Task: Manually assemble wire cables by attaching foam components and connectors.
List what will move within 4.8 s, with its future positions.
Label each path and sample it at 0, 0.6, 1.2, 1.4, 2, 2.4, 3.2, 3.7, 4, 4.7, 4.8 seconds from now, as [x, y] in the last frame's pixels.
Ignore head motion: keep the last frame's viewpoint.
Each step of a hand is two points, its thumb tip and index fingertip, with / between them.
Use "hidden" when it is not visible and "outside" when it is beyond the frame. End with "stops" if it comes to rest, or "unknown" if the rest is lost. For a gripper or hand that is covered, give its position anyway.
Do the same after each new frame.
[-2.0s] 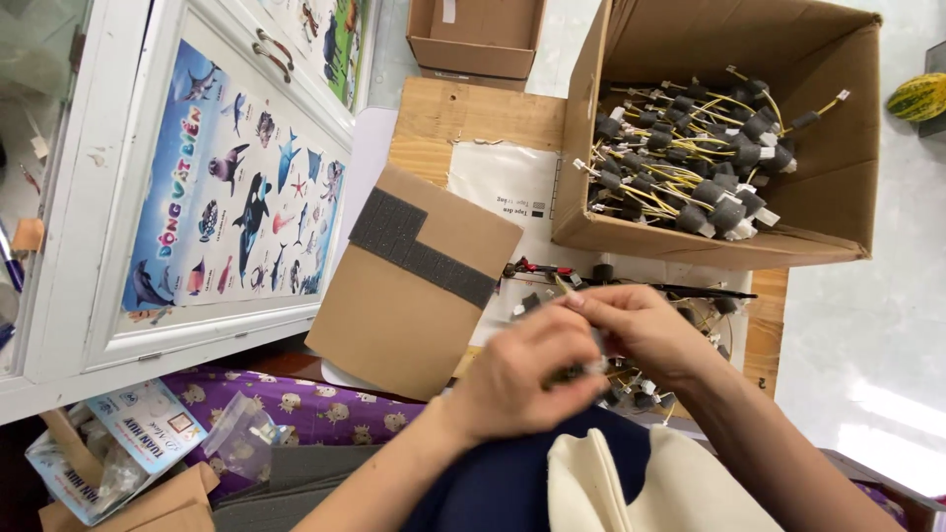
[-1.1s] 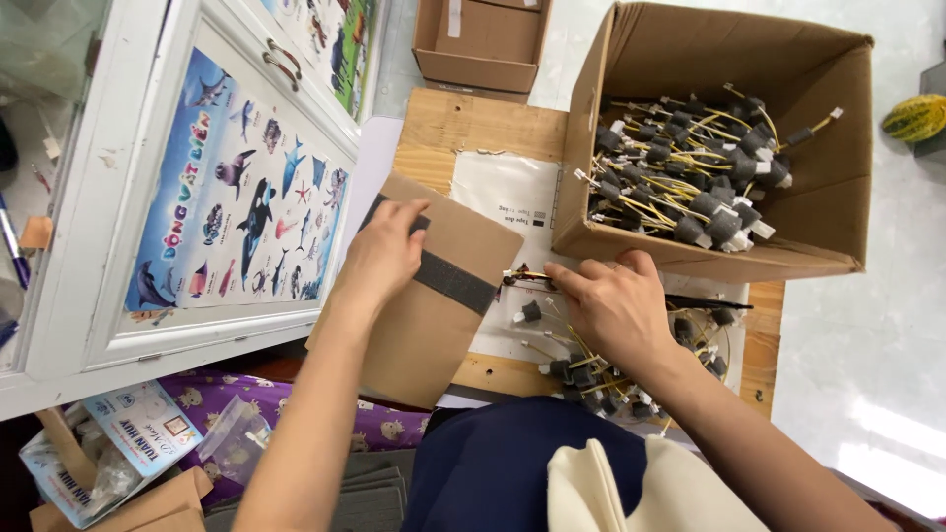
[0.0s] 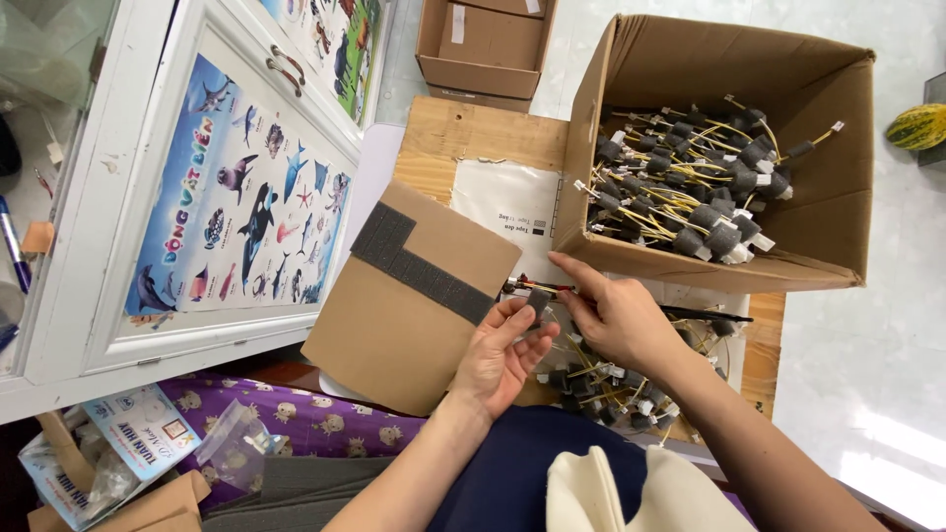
yellow wire cable with white connectors: [562, 291] [566, 292] [568, 327] [566, 346] [569, 329] hidden hidden hidden hidden hidden hidden
yellow wire cable with white connectors: hidden hidden hidden hidden hidden hidden [579, 310] [556, 291] [557, 290] [566, 290] [565, 290]
small gray foam strip: [537, 304] [537, 302] [546, 326] [542, 333] [552, 327] hidden hidden hidden hidden hidden hidden
small gray foam strip: [469, 297] [469, 297] [469, 297] [469, 297] [469, 297] [469, 297] [469, 297] [469, 297] [479, 297] [517, 298] [532, 301]
left hand: [524, 314]/[524, 304] [527, 301]/[537, 313] [552, 333]/[555, 298] [520, 299]/[546, 293] [563, 340]/[564, 288] [560, 378]/[552, 363] [560, 368]/[557, 345] [489, 313]/[492, 297] [482, 325]/[494, 299] [511, 320]/[504, 297] [517, 320]/[514, 309]
right hand: [564, 300]/[554, 255] [564, 301]/[568, 287] [577, 339]/[571, 321] [580, 356]/[567, 340] [587, 324]/[583, 333] [645, 271]/[631, 267] [587, 303]/[569, 291] [548, 301]/[542, 287] [555, 296]/[548, 287] [557, 297]/[552, 265] [556, 297]/[551, 267]

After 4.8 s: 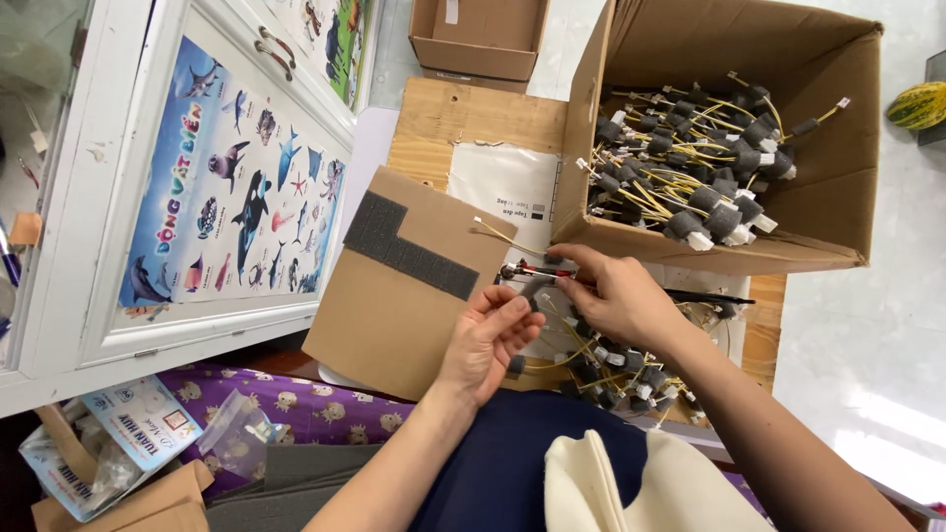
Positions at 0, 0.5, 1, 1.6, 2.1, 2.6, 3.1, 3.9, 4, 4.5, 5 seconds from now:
yellow wire cable with white connectors: [566, 275] [569, 275] [566, 275] [568, 276] [570, 276] [573, 297] [580, 314] [673, 181] [675, 184] hidden hidden
yellow wire cable with white connectors: [529, 250] [529, 250] [529, 250] [529, 250] [529, 250] [529, 250] [529, 250] [530, 247] [530, 249] [555, 242] [563, 274]
small gray foam strip: [535, 287] [542, 288] [540, 287] [544, 283] [545, 285] [556, 300] [566, 318] [670, 174] [673, 179] hidden hidden
left hand: [517, 307]/[515, 295] [531, 303]/[518, 303] [529, 302]/[529, 293] [534, 296]/[531, 289] [536, 284]/[544, 305] [547, 302]/[559, 275] [537, 315]/[537, 233] [479, 221]/[484, 206] [481, 227]/[482, 204] [530, 249]/[538, 233] [461, 278]/[471, 248]
right hand: [557, 283]/[551, 252] [562, 283]/[553, 252] [562, 283]/[553, 252] [565, 283]/[555, 254] [568, 282]/[568, 270] [577, 304]/[576, 296] [579, 315]/[586, 316] [676, 196]/[681, 199] [675, 195]/[689, 178] [559, 250]/[546, 219] [563, 282]/[558, 267]

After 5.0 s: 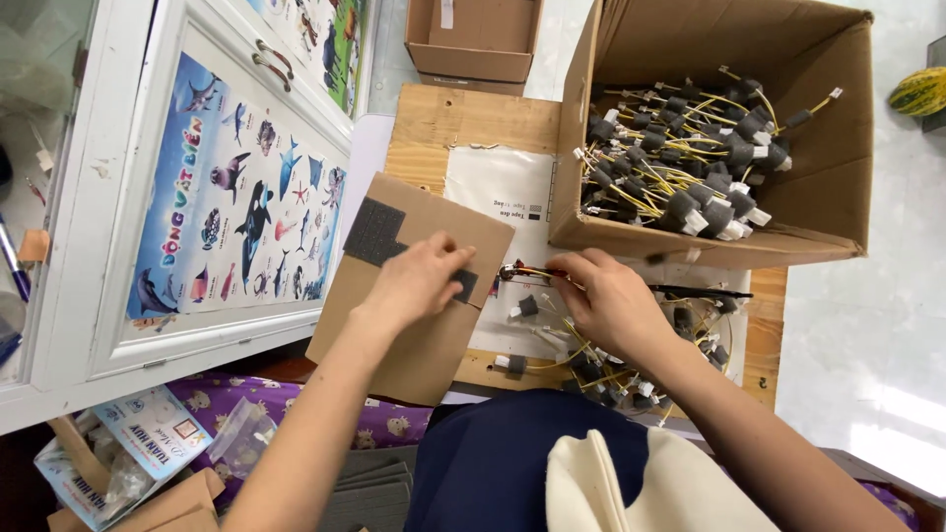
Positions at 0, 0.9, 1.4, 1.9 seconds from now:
small gray foam strip: [460, 281] [524, 298] [534, 287] [537, 282]
left hand: [458, 282]/[468, 252] [510, 308]/[505, 282] [521, 291]/[519, 293] [525, 287]/[521, 290]

